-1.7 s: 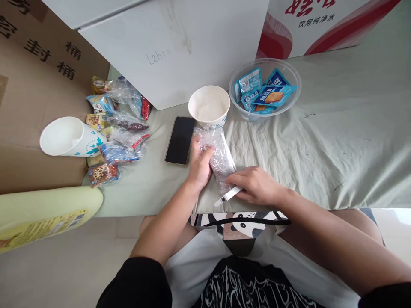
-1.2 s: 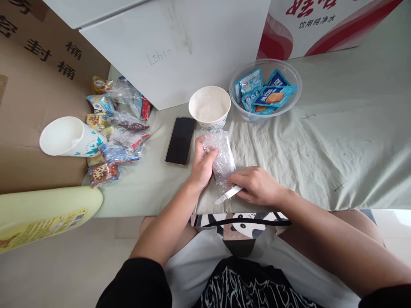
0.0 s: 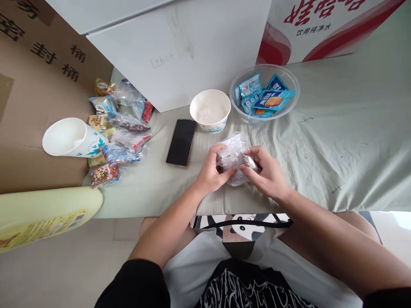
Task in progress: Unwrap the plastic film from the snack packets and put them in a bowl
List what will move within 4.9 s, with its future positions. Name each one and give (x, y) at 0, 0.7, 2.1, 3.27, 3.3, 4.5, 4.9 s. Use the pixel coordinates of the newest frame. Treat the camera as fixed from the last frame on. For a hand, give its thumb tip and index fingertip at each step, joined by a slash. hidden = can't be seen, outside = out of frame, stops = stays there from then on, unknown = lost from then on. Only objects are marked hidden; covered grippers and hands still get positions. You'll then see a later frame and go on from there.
white utility knife: (250, 163) (248, 160) (281, 163) (253, 157) stops
clear plastic film: (232, 159) (230, 157) (231, 162) (232, 168) stops
left hand: (237, 170)/(226, 148) (236, 166)/(222, 146) (231, 170)/(225, 149) (224, 161)/(222, 148) (222, 159)/(221, 148) (225, 163)/(219, 144) (229, 161)/(221, 145)
right hand: (242, 166)/(243, 158) (245, 162)/(252, 175) (244, 166)/(237, 162) (252, 158)/(247, 156) (252, 157)/(248, 156) (252, 158)/(249, 152) (254, 157)/(251, 156)

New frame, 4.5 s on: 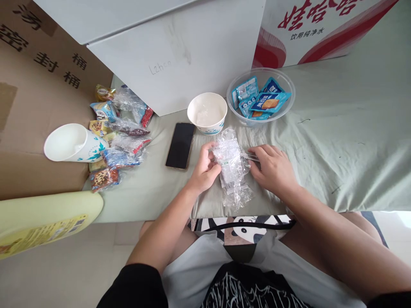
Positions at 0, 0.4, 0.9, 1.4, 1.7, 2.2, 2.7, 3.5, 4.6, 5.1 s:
white utility knife: (254, 157) (255, 159) (256, 160) (256, 159) (255, 160) (255, 160) (256, 161) (253, 161) (271, 149) (280, 154)
white snack packets: (231, 164) (232, 167) (233, 169) (233, 169) (233, 169) (233, 169) (234, 169) (234, 173) (229, 172) (228, 174)
left hand: (224, 166)/(218, 146) (227, 164)/(219, 148) (228, 163)/(221, 149) (229, 163)/(221, 150) (229, 165)/(222, 150) (229, 165)/(223, 151) (229, 165)/(224, 152) (228, 166)/(225, 153) (224, 163)/(217, 153) (220, 160)/(224, 146)
right hand: (251, 160)/(248, 154) (252, 158)/(250, 158) (252, 159)/(250, 159) (252, 159)/(249, 157) (251, 159)/(248, 158) (251, 160)/(248, 158) (251, 160)/(248, 158) (252, 161)/(243, 161) (270, 148)/(267, 148) (244, 168)/(237, 164)

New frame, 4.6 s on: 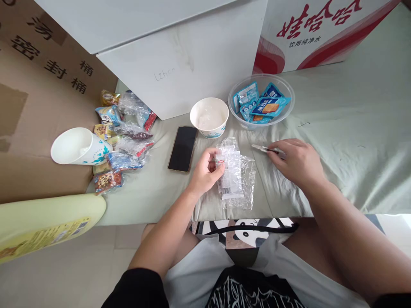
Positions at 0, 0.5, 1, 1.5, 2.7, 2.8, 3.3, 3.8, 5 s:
white utility knife: (273, 151) (282, 157) stops
left hand: (226, 166)/(219, 156) (223, 163)/(226, 149) (226, 165)/(229, 165) (213, 156)/(216, 157) (217, 155)/(217, 158) (217, 155)/(218, 158) (220, 156)/(221, 159) (221, 156)/(222, 161) (221, 163)/(219, 166)
right hand: (271, 151)/(268, 151) (246, 171)/(239, 167) (236, 193)/(235, 194) (236, 186)/(240, 191) (239, 180)/(239, 183) (239, 180)/(239, 183) (239, 180)/(242, 185) (238, 181)/(242, 185) (241, 178)/(227, 167)

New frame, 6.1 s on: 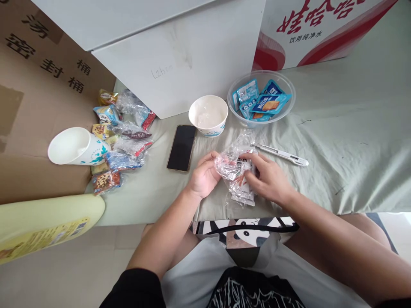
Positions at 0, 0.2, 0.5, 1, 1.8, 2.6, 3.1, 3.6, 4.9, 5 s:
clear plastic film: (234, 168) (227, 165) (225, 162) (227, 161) (232, 163) (226, 162) (219, 162) (228, 171) (219, 171) (219, 171)
white snack packets: (243, 177) (248, 168) (253, 162) (261, 157) (265, 157) (269, 152) (268, 148) (310, 124) (280, 125) (277, 126)
left hand: (220, 161)/(218, 164) (215, 159)/(213, 162) (209, 155)/(207, 160) (208, 155)/(208, 158) (218, 160)/(215, 164) (205, 155)/(204, 162) (181, 146)/(181, 160) (191, 154)/(185, 164) (192, 149)/(187, 165) (192, 150)/(187, 165)
right hand: (248, 171)/(238, 160) (251, 162)/(254, 162) (260, 151)/(264, 152) (265, 149)/(273, 142) (267, 151)/(274, 143) (275, 142)/(282, 135) (272, 143)/(284, 136) (310, 125)/(323, 113) (274, 133)/(274, 127) (272, 133)/(272, 128)

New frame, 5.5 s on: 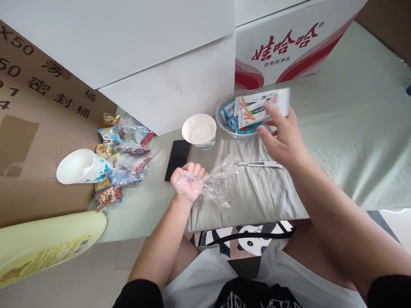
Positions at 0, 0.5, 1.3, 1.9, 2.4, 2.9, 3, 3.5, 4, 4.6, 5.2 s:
clear plastic film: (215, 182) (211, 202) (224, 175) (223, 174) (225, 174) (223, 170) (227, 169) (255, 189) (248, 211) (221, 176) (244, 177)
white snack packets: (261, 107) (249, 115) stops
left hand: (189, 166)/(185, 177) (196, 168)/(189, 181) (199, 163)/(191, 156) (199, 168)/(189, 153) (195, 163)/(194, 162) (188, 162)/(191, 164) (193, 163)/(193, 160) (204, 169)/(200, 175) (210, 171)/(204, 177) (196, 176)/(224, 165) (217, 184)/(224, 164)
right hand: (261, 125)/(265, 111) (228, 188)/(223, 175) (256, 146)/(262, 142) (261, 154)/(258, 161) (258, 154)/(256, 152) (266, 148)/(269, 153) (267, 150)/(271, 151) (275, 142)/(266, 150) (235, 195)/(225, 187) (228, 176)/(233, 180) (234, 173)/(231, 171)

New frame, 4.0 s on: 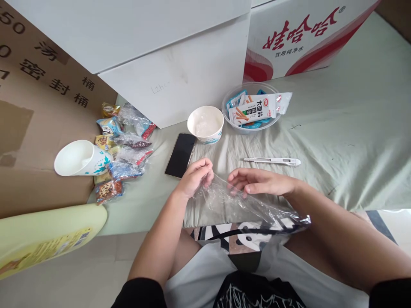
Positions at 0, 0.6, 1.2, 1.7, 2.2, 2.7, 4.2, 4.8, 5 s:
clear plastic film: (254, 208) (227, 171) (250, 173) (242, 174) (242, 177) (244, 185) (237, 180) (241, 171) (238, 171)
left hand: (215, 166)/(208, 172) (201, 170)/(230, 160) (223, 179)/(229, 159) (236, 191)/(236, 168) (226, 174)/(230, 164) (228, 181)/(227, 184) (231, 180)/(221, 161) (227, 170)/(215, 156) (226, 169)/(215, 156)
right hand: (242, 191)/(230, 183) (234, 171)/(239, 176) (239, 169)/(236, 166) (241, 170)/(238, 163) (241, 175)/(233, 174) (242, 177)/(238, 181) (236, 173)/(238, 173) (260, 167)/(237, 159) (247, 170)/(238, 157)

